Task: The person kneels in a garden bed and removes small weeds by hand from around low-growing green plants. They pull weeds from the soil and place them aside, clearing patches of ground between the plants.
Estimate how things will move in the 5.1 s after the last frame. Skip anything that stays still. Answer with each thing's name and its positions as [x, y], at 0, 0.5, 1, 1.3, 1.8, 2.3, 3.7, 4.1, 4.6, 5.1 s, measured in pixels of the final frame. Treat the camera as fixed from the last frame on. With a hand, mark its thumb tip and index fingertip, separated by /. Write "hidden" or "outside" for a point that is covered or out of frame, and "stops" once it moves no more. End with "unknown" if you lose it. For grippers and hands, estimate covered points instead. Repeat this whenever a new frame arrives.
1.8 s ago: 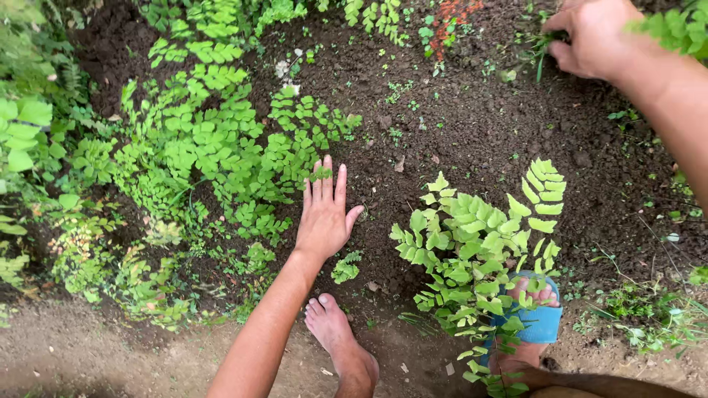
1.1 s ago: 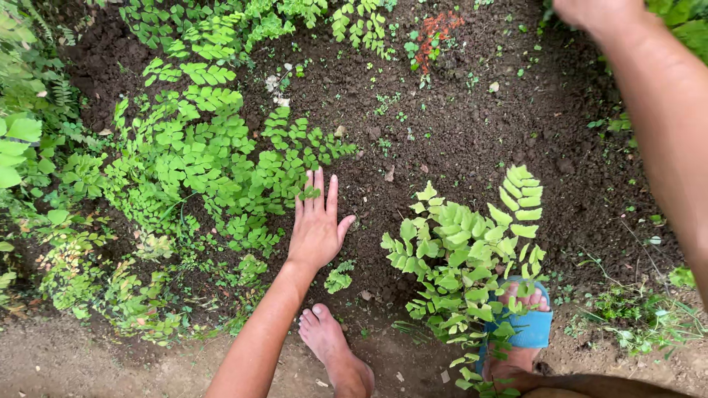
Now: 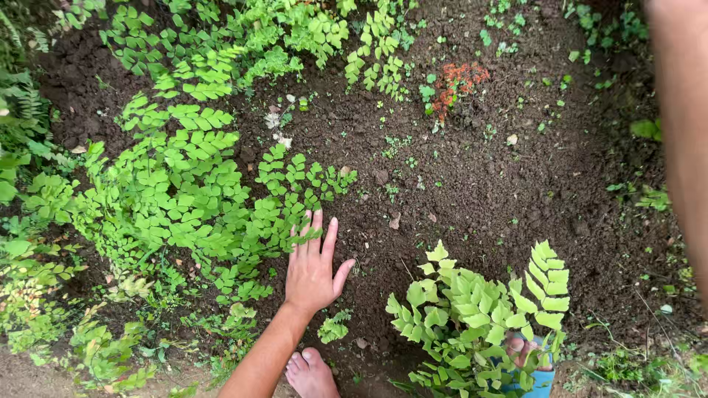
bunch of pulled green weeds: hidden hidden hidden hidden hidden [497, 29] [611, 31] [579, 46] [605, 46] [635, 46]
long grass stalk with pale roots: hidden hidden hidden hidden [531, 45] [477, 80] [467, 84] stops
right hand: [307, 339]/[303, 345] [309, 339]/[305, 344] [304, 346]/[300, 350] [303, 344]/[300, 348] [305, 345]/[302, 350] [308, 343]/[305, 348] [309, 346]/[304, 349] [306, 346]/[301, 350] [302, 342]/[297, 345] [365, 332]/[349, 332]

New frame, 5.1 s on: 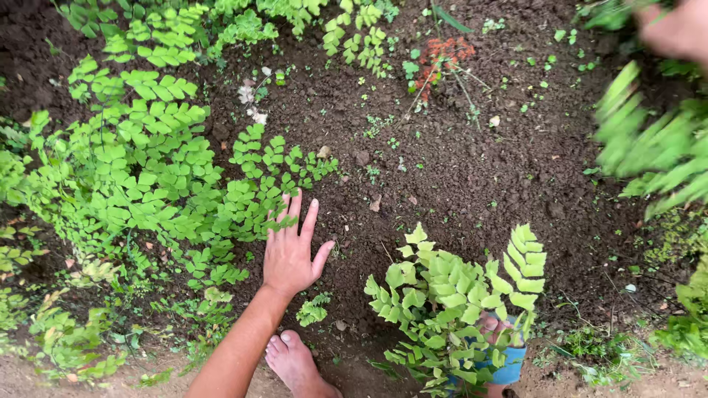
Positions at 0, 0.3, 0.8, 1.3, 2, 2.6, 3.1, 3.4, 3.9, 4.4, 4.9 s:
bunch of pulled green weeds: [611, 13] [564, 1] [572, 6] outside outside hidden hidden hidden [625, 129] [518, 117] [516, 136]
left hand: [332, 242]/[312, 200] [331, 243]/[311, 203] [330, 242]/[308, 202] [330, 244]/[308, 203] [328, 249]/[307, 207] [268, 336]/[244, 297] outside outside/[223, 385] [283, 239]/[278, 206] [299, 190]/[286, 148] [290, 192]/[269, 145]
right hand: [349, 317]/[333, 318] [529, 329]/[494, 304] [525, 330]/[497, 310] [522, 329]/[502, 313] [532, 178]/[524, 164] [264, 279]/[248, 242] outside unknown

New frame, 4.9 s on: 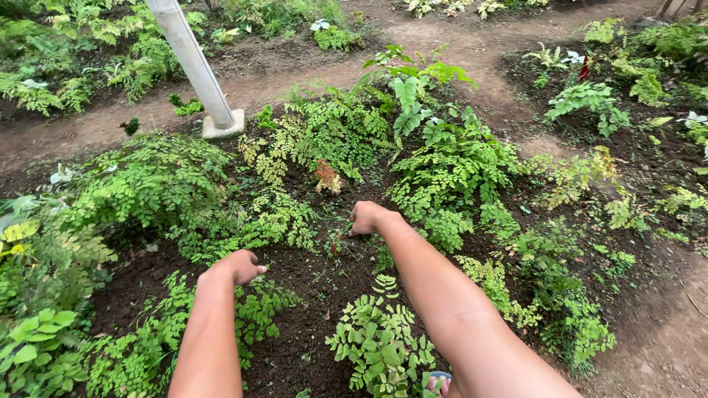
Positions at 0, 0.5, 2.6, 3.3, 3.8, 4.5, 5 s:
bunch of pulled green weeds: [341, 231] [346, 229] hidden hidden hidden [357, 227] [356, 225]
left hand: [265, 270]/[255, 261] [260, 269]/[249, 260] [277, 255]/[272, 252] [277, 255]/[271, 252] [273, 258]/[269, 256] [273, 262]/[263, 259] [276, 261]/[262, 257]

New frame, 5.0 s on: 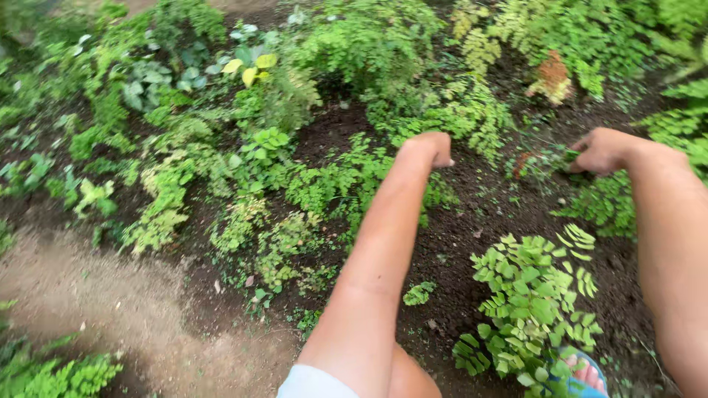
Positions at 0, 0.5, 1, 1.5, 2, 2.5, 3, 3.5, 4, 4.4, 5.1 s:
bunch of pulled green weeds: [556, 160] outside outside outside stops
left hand: [451, 166]/[437, 157] [597, 218]/[599, 196] [590, 273]/[590, 247] [551, 253]/[552, 230] [586, 332]/[609, 303] [596, 351]/[614, 328] [587, 346]/[617, 317] [582, 341]/[613, 308] [579, 339]/[615, 306] [577, 340]/[612, 307] [580, 343]/[608, 309]
right hand: [568, 168]/[568, 151] [696, 242]/[693, 215] outside outside outside outside outside outside outside outside outside

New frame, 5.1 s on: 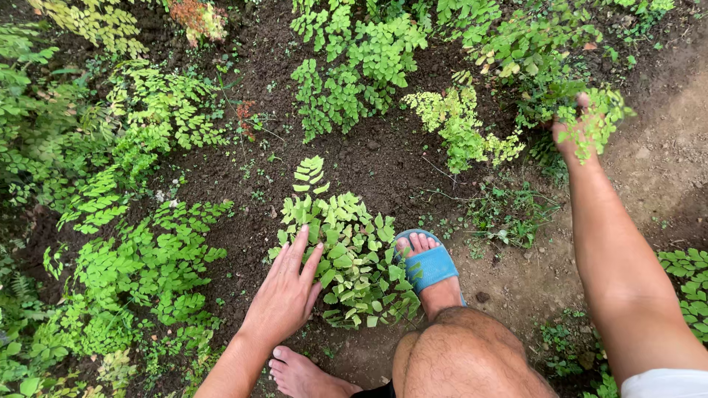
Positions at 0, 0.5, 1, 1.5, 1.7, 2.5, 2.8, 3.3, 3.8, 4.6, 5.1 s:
small green weed sprig: hidden hidden [625, 108] [514, 144] hidden hidden hidden hidden hidden hidden hidden
dark green leafy weed clump: [549, 158] [549, 158] [549, 158] [553, 152] [555, 150] [560, 143] [573, 172] [545, 172] [554, 175] [505, 197] hidden
right hand: [549, 99]/[562, 86] [555, 98]/[561, 90] [614, 116]/[619, 119] [514, 155]/[510, 151] [535, 135]/[544, 126] [571, 156]/[571, 148] [582, 176]/[584, 168] [567, 175]/[564, 172] [560, 181]/[568, 170] [533, 212]/[522, 188] [484, 171]/[491, 158]

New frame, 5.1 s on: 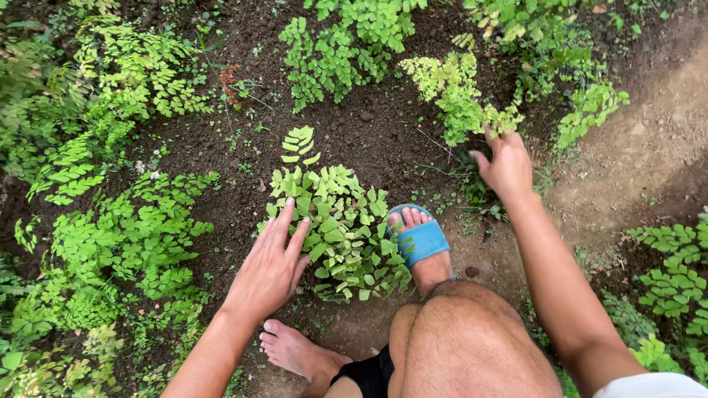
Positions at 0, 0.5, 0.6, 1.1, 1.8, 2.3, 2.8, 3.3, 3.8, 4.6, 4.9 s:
bunch of pulled green weeds: [478, 188] [509, 205] [521, 205] [504, 203] stops
left hand: [308, 257]/[303, 217] [305, 253]/[300, 214] [305, 252]/[300, 213] [308, 256]/[300, 217] [288, 254]/[274, 215] stops
right hand: [481, 150]/[489, 136] [552, 187]/[552, 179] [570, 185]/[573, 178] [450, 181]/[449, 160] [412, 189]/[407, 163] [417, 197]/[409, 188] [428, 189]/[423, 180] [492, 171]/[491, 166] [417, 167]/[416, 158] [428, 203]/[425, 200] [457, 186]/[455, 183]

